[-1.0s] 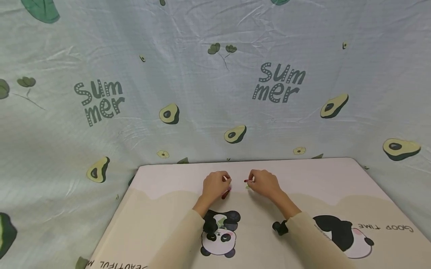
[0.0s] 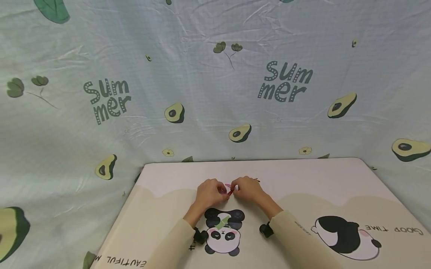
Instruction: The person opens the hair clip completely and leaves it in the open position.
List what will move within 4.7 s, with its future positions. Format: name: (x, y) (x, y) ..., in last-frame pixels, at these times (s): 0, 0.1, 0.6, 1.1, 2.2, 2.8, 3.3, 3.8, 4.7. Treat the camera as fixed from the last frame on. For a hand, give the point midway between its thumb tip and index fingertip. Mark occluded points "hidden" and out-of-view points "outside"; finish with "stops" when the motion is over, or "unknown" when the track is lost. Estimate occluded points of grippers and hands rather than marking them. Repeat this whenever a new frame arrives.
dark red snap hair clip: (230, 193) (230, 193) (230, 193) (230, 193) (244, 195) (252, 193) stops
left hand: (224, 194) (224, 195) (226, 196) (226, 197) (239, 195) (246, 193) stops
right hand: (230, 191) (231, 191) (231, 192) (231, 193) (246, 196) (254, 195) stops

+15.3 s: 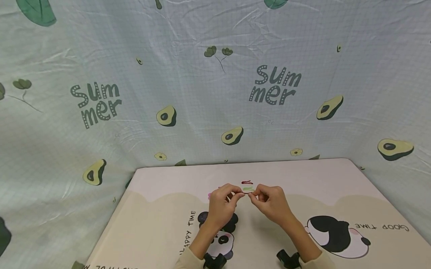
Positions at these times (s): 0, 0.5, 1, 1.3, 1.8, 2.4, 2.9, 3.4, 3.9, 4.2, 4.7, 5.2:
left hand: (240, 193) (239, 192) (239, 192) (239, 192) (237, 191) (242, 188) (244, 190) (243, 193) (243, 195) (243, 195) (239, 190) (219, 179)
right hand: (250, 198) (249, 199) (248, 198) (248, 197) (249, 196) (253, 193) (254, 193) (254, 196) (254, 197) (254, 198) (252, 193) (241, 185)

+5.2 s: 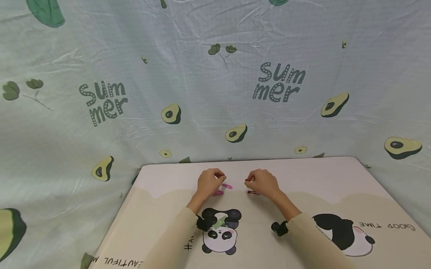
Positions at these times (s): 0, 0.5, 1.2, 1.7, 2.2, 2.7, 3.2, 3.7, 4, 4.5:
pink snap hair clip: (227, 185) (227, 185) (226, 186) (226, 184) (231, 180) (241, 189) (249, 190) stops
left hand: (222, 177) (219, 182) (220, 183) (219, 183) (224, 180) (234, 187) (242, 189) stops
right hand: (244, 183) (229, 185) (227, 186) (228, 184) (233, 181) (244, 190) (252, 193) stops

